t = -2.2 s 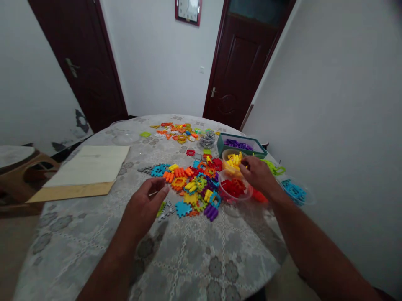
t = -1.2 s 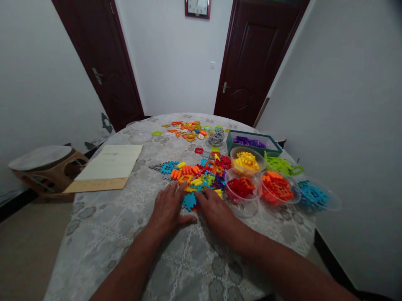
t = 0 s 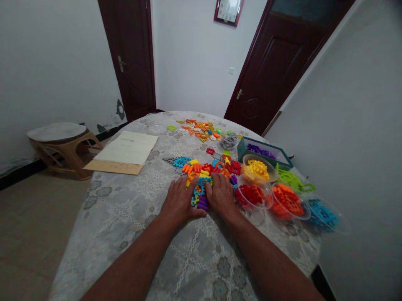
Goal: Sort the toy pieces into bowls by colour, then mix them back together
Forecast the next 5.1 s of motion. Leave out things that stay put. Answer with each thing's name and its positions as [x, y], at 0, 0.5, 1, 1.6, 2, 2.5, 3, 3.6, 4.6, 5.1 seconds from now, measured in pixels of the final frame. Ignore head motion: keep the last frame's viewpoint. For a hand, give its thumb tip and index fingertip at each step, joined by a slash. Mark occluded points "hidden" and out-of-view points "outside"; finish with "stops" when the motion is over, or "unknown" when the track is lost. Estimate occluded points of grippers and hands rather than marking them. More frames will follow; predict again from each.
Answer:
handful of mixed toy pieces: [200, 192] [200, 190] [208, 184] [216, 185] [216, 188] [210, 184] [184, 178] [180, 180] [182, 180] [176, 184]
left hand: [202, 213]/[197, 179] [195, 197]/[199, 175] [200, 196]/[206, 176] [210, 183]/[205, 173] [211, 179]/[207, 173] [203, 171]/[202, 170] unknown
right hand: [208, 184]/[212, 175] [198, 192]/[197, 182] [205, 186]/[202, 180] [214, 178]/[207, 180] [217, 177]/[210, 178] [216, 171]/[208, 172] [186, 177]/[183, 173] [187, 179]/[183, 170] [194, 175]/[193, 165] [187, 165]/[182, 159]

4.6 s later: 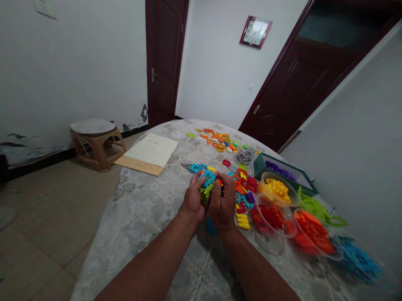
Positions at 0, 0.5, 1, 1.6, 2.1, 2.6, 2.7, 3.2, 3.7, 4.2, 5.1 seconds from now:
handful of mixed toy pieces: [208, 188] [203, 190] [202, 189] [204, 190] [201, 191] [200, 188] [200, 187] [202, 187] [203, 190] [205, 192] [206, 195]
green lattice toy piece: hidden hidden hidden [219, 196] [221, 196] [230, 201] [238, 200] [326, 202] hidden hidden hidden
dark purple toy piece: hidden hidden hidden [211, 184] [209, 182] [207, 180] [207, 180] [209, 182] [210, 183] [215, 186] [277, 163]
purple square lattice piece: hidden hidden [201, 193] [202, 197] [204, 197] [201, 195] [201, 196] [202, 197] [204, 198] [205, 201] [207, 205]
left hand: [207, 177]/[204, 172] [208, 183]/[205, 176] [199, 178]/[201, 174] [199, 180]/[205, 176] [198, 180]/[202, 175] [197, 178]/[202, 172] [198, 178]/[202, 172] [200, 180]/[204, 173] [199, 180]/[204, 174] [201, 181]/[208, 178] [202, 182]/[207, 179]
right hand: [217, 184]/[216, 175] [211, 173]/[206, 167] [226, 191]/[224, 183] [227, 202]/[221, 195] [229, 196]/[227, 195] [239, 205]/[236, 202] [248, 207]/[244, 203] [340, 205]/[334, 203] [327, 197]/[317, 191] [220, 202]/[217, 188] [283, 165]/[280, 162]

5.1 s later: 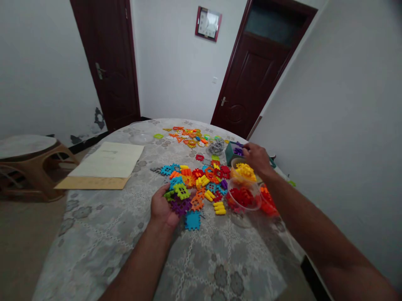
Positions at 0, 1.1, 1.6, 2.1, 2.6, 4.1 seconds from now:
green lattice toy piece: [182, 191] [206, 178] [273, 174] hidden hidden hidden
blue lattice toy piece: [177, 182] [177, 183] [176, 183] [176, 184] [178, 185] [186, 185]
left hand: [172, 185]/[178, 180] [174, 186]/[180, 180] [173, 185]/[178, 180] [172, 186]/[178, 182] [173, 186]/[179, 182] [185, 184]/[190, 181]
right hand: [244, 151]/[242, 149] [215, 181]/[212, 181] [282, 174]/[279, 174] [229, 198]/[223, 192] [195, 207]/[189, 203] [194, 190]/[189, 186]

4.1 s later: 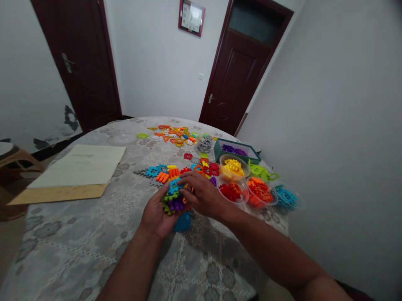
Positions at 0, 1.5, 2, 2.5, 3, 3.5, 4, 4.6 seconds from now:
handful of mixed toy pieces: [174, 199] [175, 197] [180, 199] [183, 202] stops
blue lattice toy piece: [175, 186] [293, 196] hidden hidden hidden hidden hidden hidden
yellow flat toy piece: hidden hidden hidden [201, 193] [207, 182] [234, 164] hidden hidden
purple ribbed toy piece: [177, 204] [177, 204] [182, 207] [182, 211] stops
left hand: [175, 185]/[180, 182] [176, 190]/[178, 185] [179, 189]/[179, 186] [184, 190]/[185, 187] stops
right hand: [184, 191]/[178, 187] [303, 193]/[299, 192] [285, 193]/[280, 188] [198, 199]/[194, 183] [211, 189]/[210, 181] [239, 158]/[239, 167] [226, 172]/[221, 171] [202, 196]/[197, 188]

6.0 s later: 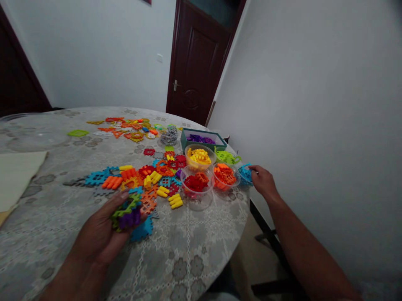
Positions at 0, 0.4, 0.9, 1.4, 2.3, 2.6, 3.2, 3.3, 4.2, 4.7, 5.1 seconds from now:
handful of mixed toy pieces: [128, 213] [128, 213] [128, 214] [135, 219] [132, 215] [130, 216] [135, 223] [134, 226] [133, 210] [134, 211] [137, 214]
blue toothed toy piece: [135, 195] [136, 193] [135, 194] [144, 201] [248, 169] hidden hidden hidden hidden hidden hidden
green lattice toy piece: [128, 207] [127, 207] [127, 208] [136, 214] [133, 210] [132, 211] [137, 217] [136, 223] [228, 156] hidden hidden
purple ribbed toy piece: [130, 219] [130, 219] [131, 219] [135, 229] [126, 226] [124, 227] [132, 231] [129, 233] [136, 208] [136, 210] [141, 213]
left hand: [130, 196]/[129, 192] [130, 196]/[129, 191] [131, 197]/[131, 192] [138, 199]/[142, 193] [139, 197]/[141, 192] [137, 197]/[139, 194] [143, 197]/[145, 196] [144, 199]/[147, 197] [135, 204]/[133, 193] [134, 200]/[135, 195] [139, 199]/[142, 194]
right hand: [254, 171]/[249, 167] [257, 171]/[255, 169] [252, 171]/[250, 168] [154, 219]/[147, 197] [251, 167]/[253, 168] [254, 165]/[253, 170] [157, 225]/[145, 216] [150, 224]/[137, 220] [234, 154]/[234, 154] [167, 213]/[160, 198] [145, 222]/[135, 207]

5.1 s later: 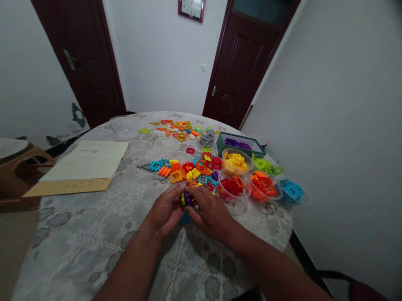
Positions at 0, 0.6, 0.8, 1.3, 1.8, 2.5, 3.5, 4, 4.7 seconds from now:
purple ribbed toy piece: [188, 199] [240, 139] hidden hidden hidden hidden hidden hidden hidden
green square frame piece: [183, 199] [184, 192] [187, 190] [198, 194] [270, 160] hidden hidden hidden hidden
solid blue square piece: [186, 218] [186, 218] [186, 218] [186, 218] [186, 218] [186, 218] [187, 204] [187, 200] [188, 199]
cluster of blue, grey and orange toy pieces: [157, 166] [157, 166] [157, 166] [157, 166] [157, 166] [157, 166] [163, 166] [170, 174] [171, 184]
left hand: [189, 187]/[190, 184] [183, 186]/[185, 181] [188, 192]/[187, 180] [199, 194]/[196, 182] [189, 184]/[186, 180] [180, 180]/[176, 178] [173, 163]/[160, 159] [177, 170]/[170, 162] [176, 176]/[174, 173]
right hand: [191, 208]/[185, 193] [244, 140]/[243, 134] [226, 163]/[223, 158] [207, 202]/[205, 194] [279, 163]/[274, 159] [257, 186]/[247, 183] [188, 220]/[179, 214] [190, 214]/[181, 208] [188, 210]/[181, 205]

